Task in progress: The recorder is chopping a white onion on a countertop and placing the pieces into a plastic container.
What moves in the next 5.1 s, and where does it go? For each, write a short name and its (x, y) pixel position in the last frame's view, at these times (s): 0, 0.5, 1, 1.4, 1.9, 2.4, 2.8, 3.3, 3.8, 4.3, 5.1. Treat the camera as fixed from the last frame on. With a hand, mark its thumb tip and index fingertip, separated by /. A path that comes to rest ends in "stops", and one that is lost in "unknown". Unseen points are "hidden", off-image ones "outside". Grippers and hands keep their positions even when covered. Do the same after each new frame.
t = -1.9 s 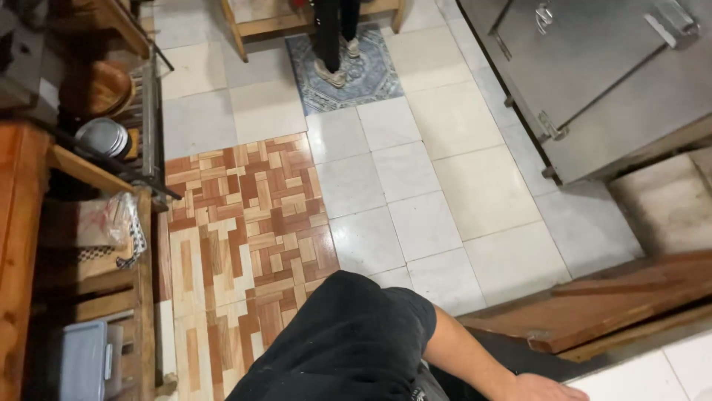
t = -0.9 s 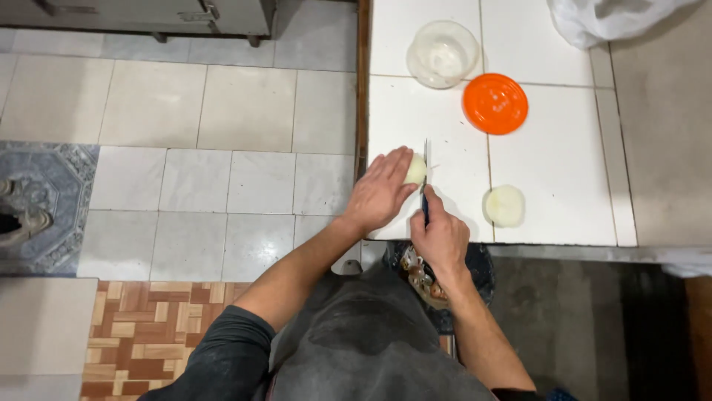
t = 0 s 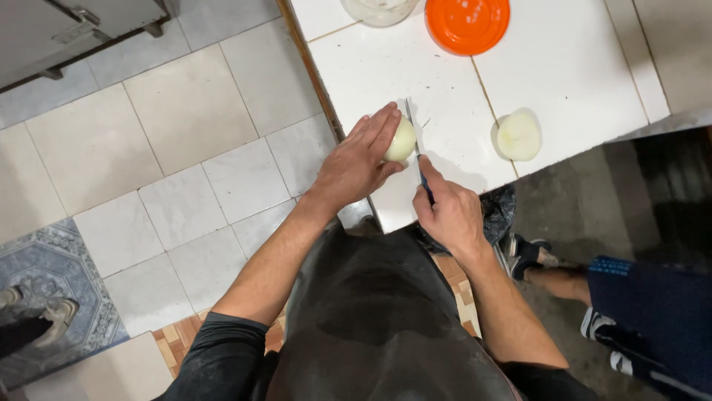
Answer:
blue-handled knife: (418, 153) (416, 148) (414, 147) (413, 149) (420, 148) (412, 156) (409, 154) (408, 154) (410, 171) (410, 158) (411, 164)
right hand: (424, 189)/(422, 158) (425, 179)/(420, 150) (427, 179)/(421, 154) (419, 182)/(415, 155) (425, 183)/(423, 157) (419, 192)/(416, 165) (417, 186)/(413, 160) (417, 185)/(411, 160) (419, 202)/(415, 180) (416, 193)/(414, 167) (420, 198)/(417, 174)

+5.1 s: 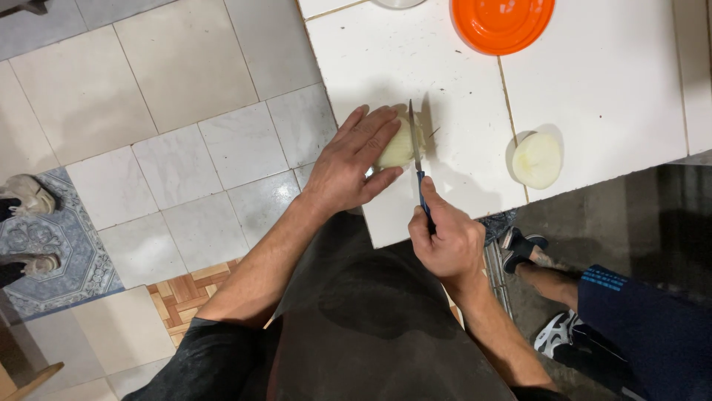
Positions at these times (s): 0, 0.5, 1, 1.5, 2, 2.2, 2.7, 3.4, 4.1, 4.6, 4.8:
right hand: (424, 207)/(424, 180) (420, 208)/(420, 181) (418, 203)/(419, 175) (419, 203)/(417, 173) (418, 192)/(413, 167) (428, 207)/(421, 183) (418, 203)/(413, 176) (422, 212)/(422, 185) (406, 216)/(410, 187) (415, 209)/(418, 182) (411, 211)/(411, 182)

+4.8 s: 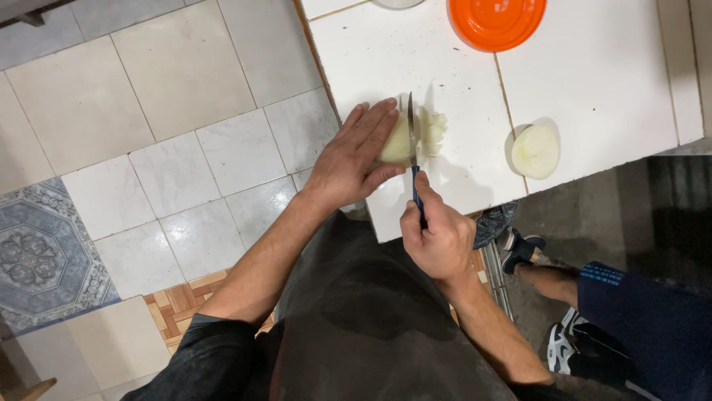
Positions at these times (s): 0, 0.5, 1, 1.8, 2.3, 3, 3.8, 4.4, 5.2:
blue-handled knife: (414, 163) (415, 162) (413, 160) (406, 160) (405, 162) (424, 155) (426, 187) (427, 240) (493, 233)
left hand: (408, 168)/(399, 111) (406, 160)/(402, 116) (405, 157)/(401, 117) (406, 154)/(401, 114) (406, 156)/(402, 115) (404, 158)/(401, 112) (394, 168)/(367, 115) (388, 175)/(381, 154) (415, 208)/(428, 191)
right hand: (416, 203)/(416, 174) (419, 199)/(417, 173) (415, 197)/(414, 168) (408, 195)/(405, 166) (409, 193)/(406, 165) (426, 194)/(426, 165) (433, 224)/(430, 199) (449, 279)/(438, 252) (502, 272)/(505, 245)

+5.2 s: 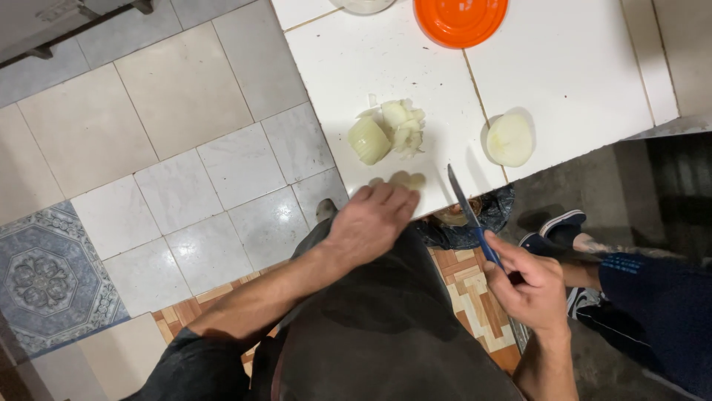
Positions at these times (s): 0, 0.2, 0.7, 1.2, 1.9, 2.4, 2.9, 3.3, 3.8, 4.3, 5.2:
blue-handled knife: (476, 225) (501, 215) (463, 208) (405, 165) (392, 167) (399, 157) (390, 165) (389, 164) (388, 163) (388, 166) (389, 175)
left hand: (399, 205)/(411, 188) (477, 230)/(475, 225) (398, 179)/(360, 126) (381, 177)/(373, 125) (382, 177)/(369, 124) (387, 173)/(371, 123) (385, 167)/(373, 126) (383, 164)/(372, 126) stops
right hand: (488, 264)/(487, 236) (510, 258)/(514, 227) (473, 240)/(472, 217) (421, 195)/(413, 176) (404, 198)/(397, 177) (406, 193)/(404, 167) (395, 201)/(394, 175) (398, 200)/(394, 173) (394, 198)/(391, 173) (398, 202)/(391, 175) (394, 209)/(390, 181)

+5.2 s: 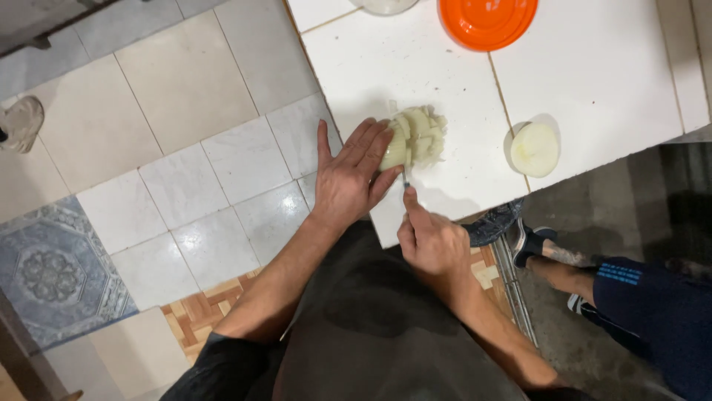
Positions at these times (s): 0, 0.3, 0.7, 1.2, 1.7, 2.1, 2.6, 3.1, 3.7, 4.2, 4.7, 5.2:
blue-handled knife: (406, 182) (412, 171) (414, 175) (415, 173) (412, 173) (412, 170) (411, 169) (409, 169) (406, 161) (404, 159) (404, 161) (403, 166)
left hand: (402, 167)/(392, 130) (403, 172)/(391, 129) (410, 190)/(390, 121) (398, 177)/(390, 123) (401, 175)/(390, 123) (403, 178)/(387, 121) (402, 170)/(399, 132) (401, 165)/(396, 129) (400, 162)/(395, 125) (400, 160)/(394, 125) stops
right hand: (410, 216)/(407, 188) (418, 206)/(416, 178) (418, 211)/(417, 183) (422, 212)/(419, 185) (418, 204)/(414, 180) (425, 200)/(414, 176) (418, 208)/(416, 179) (416, 207)/(411, 178) (413, 197)/(406, 169) (411, 197)/(405, 168) (412, 199)/(405, 171) (408, 207)/(404, 176)

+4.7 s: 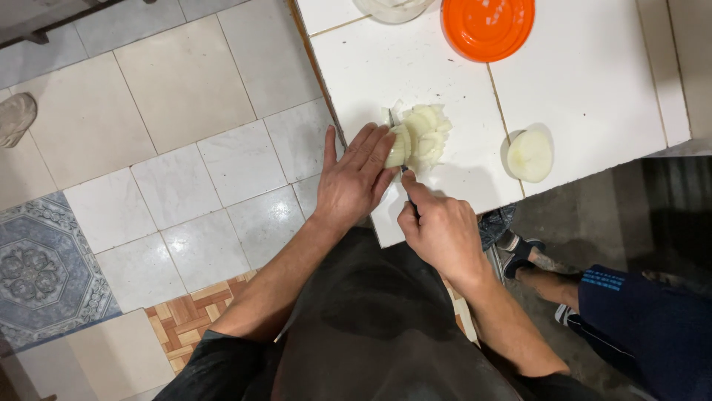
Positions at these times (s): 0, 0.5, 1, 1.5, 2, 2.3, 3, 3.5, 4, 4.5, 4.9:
blue-handled knife: (403, 167) (401, 172) (405, 176) (401, 178) (404, 166) (400, 169) (398, 164) (396, 163) (414, 176) (420, 205) (416, 206)
left hand: (397, 167)/(393, 134) (396, 163)/(391, 131) (400, 173)/(387, 130) (380, 123)/(380, 119) (384, 121)/(376, 127) (381, 118)/(376, 121) (392, 170)/(389, 131) (392, 164)/(387, 131) (383, 168)/(375, 136) (403, 183)/(394, 177) (403, 183)/(400, 174)
right hand: (410, 204)/(403, 177) (406, 212)/(403, 182) (413, 214)/(408, 187) (409, 214)/(405, 186) (409, 202)/(404, 175) (406, 206)/(402, 179) (409, 200)/(403, 174) (407, 197)/(401, 173) (421, 213)/(416, 186) (426, 238)/(424, 213) (425, 237)/(420, 211)

